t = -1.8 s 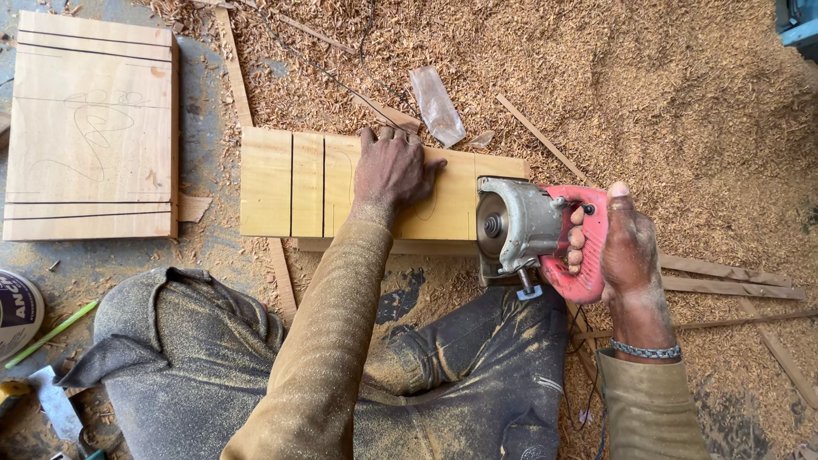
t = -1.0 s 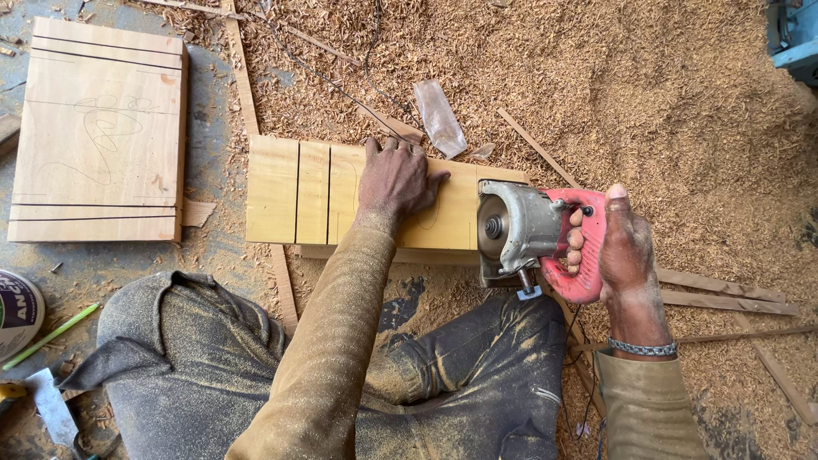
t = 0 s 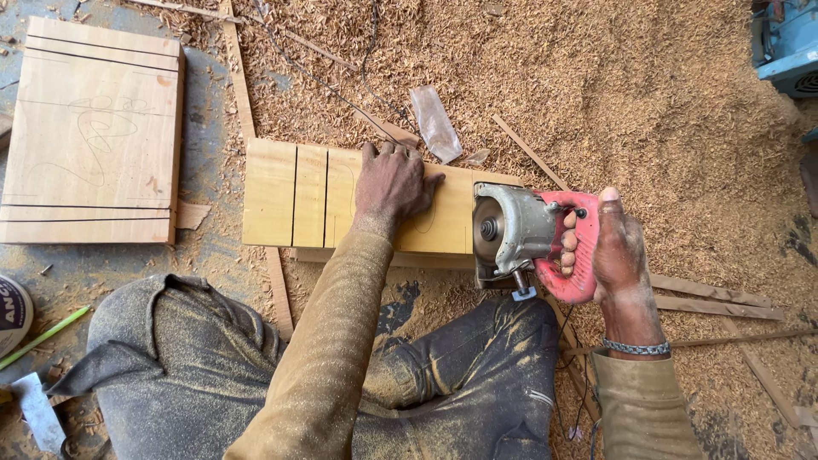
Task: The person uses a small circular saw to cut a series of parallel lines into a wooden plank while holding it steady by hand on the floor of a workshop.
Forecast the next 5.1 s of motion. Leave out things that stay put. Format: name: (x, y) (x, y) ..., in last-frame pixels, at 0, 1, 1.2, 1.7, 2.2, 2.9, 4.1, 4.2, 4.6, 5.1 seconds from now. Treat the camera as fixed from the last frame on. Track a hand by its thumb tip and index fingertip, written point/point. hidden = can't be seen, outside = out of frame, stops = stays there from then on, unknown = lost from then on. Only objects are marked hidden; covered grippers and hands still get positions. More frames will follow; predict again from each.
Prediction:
small circular saw with red handle: (533, 239) (534, 230) (534, 228) (534, 225) (533, 220) (533, 215) (530, 210) (530, 209) stops
right hand: (618, 186)/(550, 200) (618, 174)/(551, 191) (617, 172)/(552, 187) (618, 168)/(552, 185) (618, 162)/(550, 182) (615, 157)/(548, 176) (610, 151)/(547, 171) (610, 151)/(548, 170) (610, 148)/(547, 168) (610, 144)/(547, 166)

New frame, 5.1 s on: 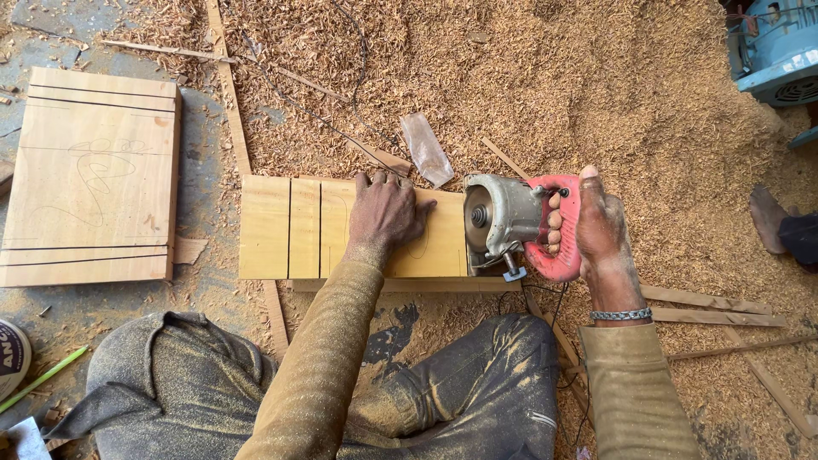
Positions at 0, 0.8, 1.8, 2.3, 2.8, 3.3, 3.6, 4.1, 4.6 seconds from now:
small circular saw with red handle: (520, 222) (520, 215) (519, 204) (516, 190) (539, 170) (545, 297) (548, 308) (541, 299) (535, 278)
yellow wooden plank with cut lines: (376, 230) (375, 231) (373, 234) (370, 236) (366, 242) (356, 229) stops
left hand: (435, 202)/(401, 184) (433, 203)/(401, 178) (418, 193)/(399, 188) (414, 190)/(395, 193) (394, 197)/(385, 197) (398, 185)/(380, 191) (400, 186)/(380, 190) (406, 190)/(378, 190) (399, 197)/(376, 194)
right hand: (595, 164)/(536, 186) (593, 157)/(536, 178) (593, 143)/(538, 168) (586, 127)/(536, 157) (625, 111)/(568, 139) (620, 246)/(557, 261) (623, 270)/(564, 282) (617, 262)/(569, 286) (609, 237)/(556, 249)

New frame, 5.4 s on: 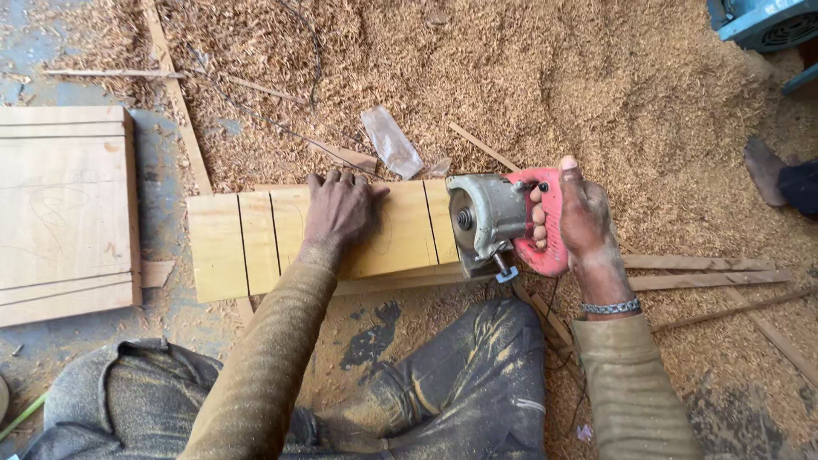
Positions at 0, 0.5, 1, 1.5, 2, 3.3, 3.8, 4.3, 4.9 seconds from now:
small circular saw with red handle: (507, 221) (501, 194) (498, 170) (514, 137) (542, 335) (582, 373) stops
yellow wooden plank with cut lines: (339, 235) (339, 235) (339, 235) (329, 226) (323, 215) (326, 212) (342, 219) (338, 214) (337, 211)
left hand: (382, 190)/(356, 185) (379, 187)/(358, 182) (367, 189)/(359, 175) (356, 186)/(344, 173) (349, 185)/(334, 165) (168, 235)/(161, 231) (169, 240)/(178, 252) (171, 225)/(163, 243) (169, 218)/(142, 236)
right hand: (573, 155)/(520, 179) (565, 125)/(516, 153) (559, 94)/(517, 134) (558, 85)/(545, 103) (602, 358)/(581, 319) (635, 426)/(617, 393) (641, 425)/(626, 420) (641, 427)/(626, 417) (644, 433)/(623, 410)

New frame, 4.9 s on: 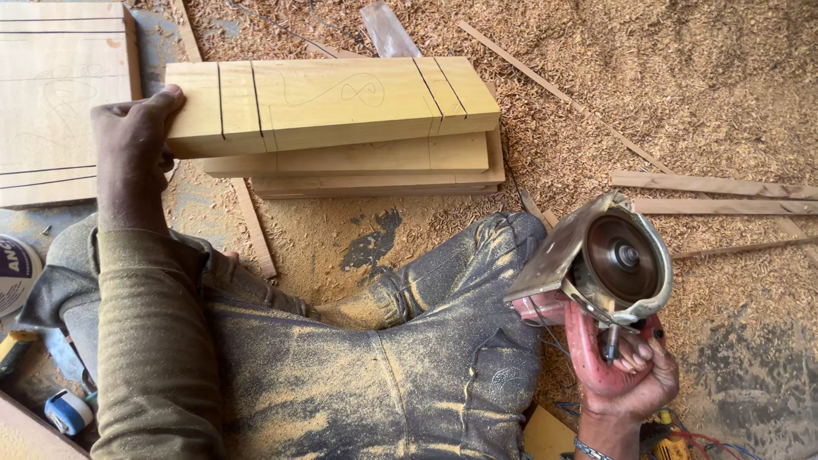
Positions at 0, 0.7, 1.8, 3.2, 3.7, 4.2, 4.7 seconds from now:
small circular saw with red handle: (598, 287) (599, 291) (599, 293) (591, 296) (586, 295) (570, 266) (525, 205)
yellow wooden plank with cut lines: (331, 106) (339, 107) (328, 115) (331, 122) (331, 122) (331, 122) (337, 131)
left hand: (173, 86)/(158, 109) (169, 93)/(182, 115) (178, 108)/(177, 110) (11, 253)/(40, 246) (32, 339)/(27, 350) (96, 211)/(84, 219) (372, 94)/(341, 61)
right hand: (660, 347)/(637, 324) (658, 324)/(641, 316) (660, 342)/(640, 326) (647, 352)/(629, 318) (644, 348)/(624, 317) (625, 298)/(609, 288) (609, 152)/(555, 179)

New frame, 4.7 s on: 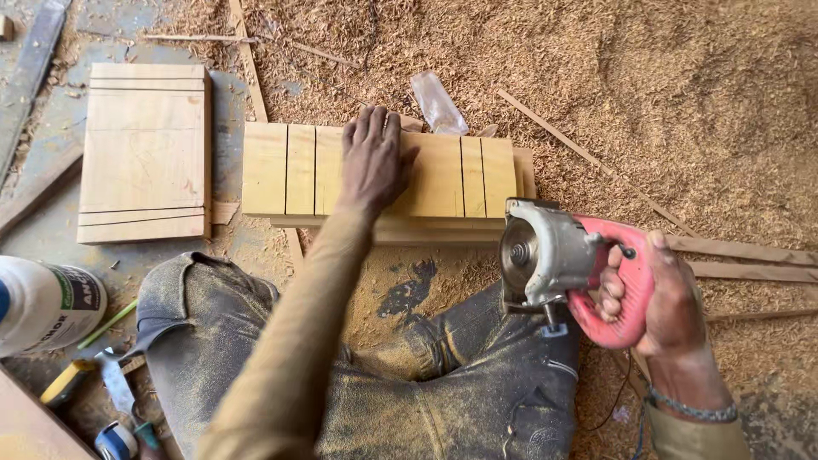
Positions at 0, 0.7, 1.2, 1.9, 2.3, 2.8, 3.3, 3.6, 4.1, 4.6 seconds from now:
small circular saw with red handle: (569, 268) (552, 243) (548, 233) (542, 218) (540, 199) (536, 153) (536, 127) (584, 245) (574, 362) (572, 354)
yellow wooden plank with cut lines: (380, 174) (383, 173) (381, 174) (378, 174) (374, 174) (378, 177) (380, 176) (378, 177) (383, 155) (402, 140)
left hand: (418, 141)/(391, 109) (421, 138)/(395, 134) (419, 138)/(394, 134) (420, 139)/(393, 132) (421, 143)/(391, 137) (420, 143)/(392, 130) (415, 134)/(390, 125) (412, 142)/(390, 141) (423, 202)/(435, 108) (447, 181)/(434, 83)
right hand: (662, 228)/(601, 244) (616, 197)/(578, 218) (608, 183)/(571, 200) (604, 171)/(568, 188) (599, 144)/(561, 165) (587, 87)/(556, 119) (569, 76)/(554, 95) (633, 231)/(615, 207) (640, 400)/(608, 358) (627, 384)/(598, 337)

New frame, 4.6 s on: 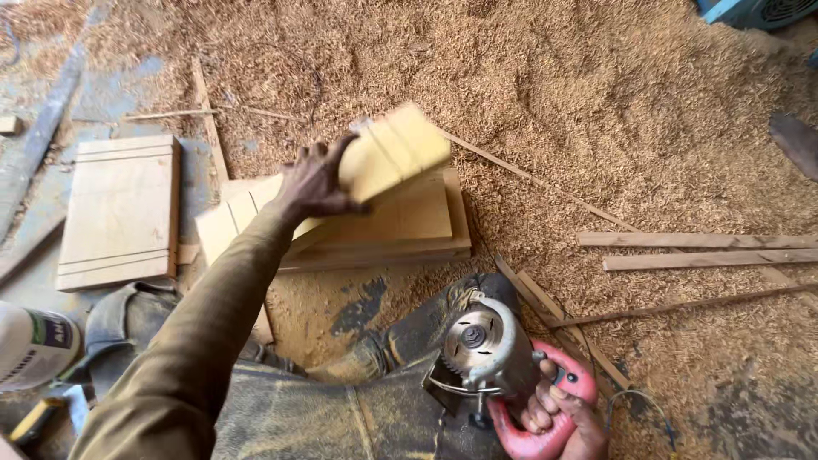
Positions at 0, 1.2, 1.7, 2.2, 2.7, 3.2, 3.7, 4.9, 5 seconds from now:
small circular saw with red handle: (509, 371) (516, 375) (518, 378) (477, 296) (439, 265) (425, 254) stops
yellow wooden plank with cut lines: (327, 183) (336, 209) (335, 214) (335, 216) (332, 215) (332, 218) (333, 219) (332, 225) (335, 227)
left hand: (371, 215)/(351, 135) (343, 196)/(331, 209) (378, 187)/(348, 178) (383, 201)/(358, 176) (383, 198)/(364, 165) (384, 198)/(363, 172) (385, 201)/(360, 173) stops
right hand: (560, 394)/(535, 352) (571, 390)/(546, 359) (581, 387)/(551, 363) (529, 265)/(496, 268) (466, 233)/(452, 242) (453, 212)/(443, 232) (454, 210)/(443, 228) (457, 212)/(444, 231) (461, 212)/(449, 234)

